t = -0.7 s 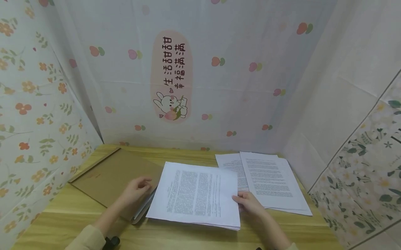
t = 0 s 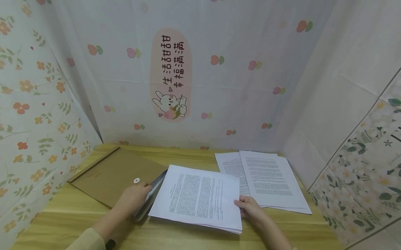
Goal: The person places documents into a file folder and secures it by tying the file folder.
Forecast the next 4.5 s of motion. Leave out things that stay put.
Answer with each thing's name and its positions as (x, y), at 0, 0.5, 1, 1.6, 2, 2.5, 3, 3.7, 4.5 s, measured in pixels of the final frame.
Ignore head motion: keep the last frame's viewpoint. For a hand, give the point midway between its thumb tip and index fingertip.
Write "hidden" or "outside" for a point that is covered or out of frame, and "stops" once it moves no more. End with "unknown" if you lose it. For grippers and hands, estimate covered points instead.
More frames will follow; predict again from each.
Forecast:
stack of printed documents: (197, 197) (197, 198) (194, 199) (192, 191) (186, 193) (179, 190) (169, 193) (160, 191) (158, 188)
left hand: (149, 192) (148, 191) (150, 195) (150, 199) (149, 200) (149, 200) stops
right hand: (234, 202) (233, 203) (230, 203) (227, 197) (221, 200) (215, 195) (198, 202) (180, 198) (166, 194)

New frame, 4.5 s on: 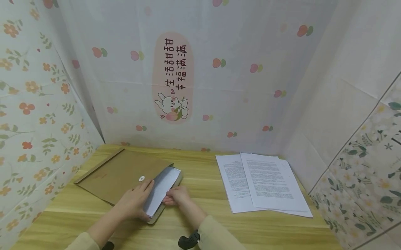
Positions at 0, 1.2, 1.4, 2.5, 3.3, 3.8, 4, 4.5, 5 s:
left hand: (153, 201) (155, 199) (155, 198) (156, 195) (180, 189) (200, 190) (208, 192) (224, 188) (240, 190)
right hand: (167, 195) (162, 192) (164, 192) (196, 186) (228, 183) (254, 187) (266, 193) (290, 194) (297, 192)

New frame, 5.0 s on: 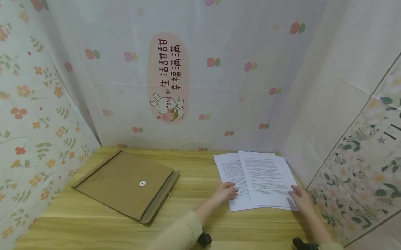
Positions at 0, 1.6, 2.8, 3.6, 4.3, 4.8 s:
printed paper with dense paragraphs: (265, 177) (259, 183) (253, 170) (243, 167) (239, 174) (234, 178)
left hand: (238, 188) (247, 195) (239, 185) (227, 177) (198, 168) (190, 179)
right hand: (295, 189) (295, 190) (289, 185) (268, 190) (271, 193) (269, 189)

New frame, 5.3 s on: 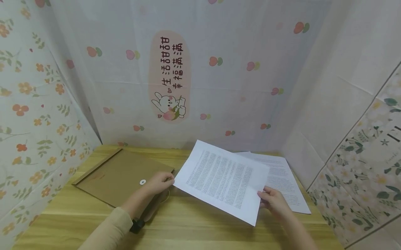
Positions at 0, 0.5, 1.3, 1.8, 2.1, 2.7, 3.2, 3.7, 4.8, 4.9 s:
printed paper with dense paragraphs: (222, 179) (214, 190) (208, 195) (206, 196) (201, 196) (198, 192) (198, 191) (192, 190) (177, 195) (176, 196)
left hand: (176, 183) (164, 189) (154, 193) (158, 195) (155, 193) (156, 195) (155, 198) stops
right hand: (260, 190) (250, 198) (244, 204) (242, 204) (238, 203) (235, 198) (235, 197) (229, 195) (208, 201) (206, 202)

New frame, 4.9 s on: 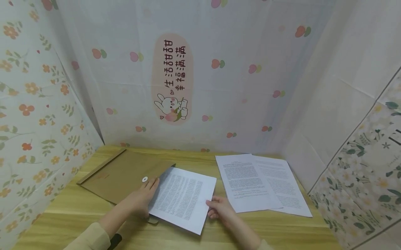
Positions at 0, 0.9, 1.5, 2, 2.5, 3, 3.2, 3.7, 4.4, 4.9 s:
printed paper with dense paragraphs: (177, 197) (167, 192) (163, 190) (161, 188) (161, 186) (162, 183) (162, 183) hidden hidden hidden
left hand: (154, 198) (152, 197) (155, 197) (155, 198) (156, 199) (156, 197) (157, 197) (162, 193) (169, 186) (184, 180)
right hand: (207, 203) (190, 199) (179, 195) (171, 189) (167, 190) (163, 188) (164, 188) (171, 189) (198, 182) (222, 179)

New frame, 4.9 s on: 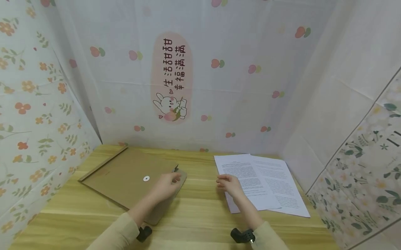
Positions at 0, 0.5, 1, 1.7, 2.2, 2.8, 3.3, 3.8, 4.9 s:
printed paper with title heading: (244, 181) (244, 181) (244, 181) (244, 181) (241, 182) (234, 179) (227, 171) (226, 165) (224, 174)
left hand: (182, 180) (196, 183) (205, 182) (217, 182) (223, 185) (222, 189) (216, 183) (216, 180) (184, 173)
right hand: (221, 180) (250, 182) (271, 186) (272, 188) (271, 187) (264, 188) (259, 185) (245, 187) (256, 185)

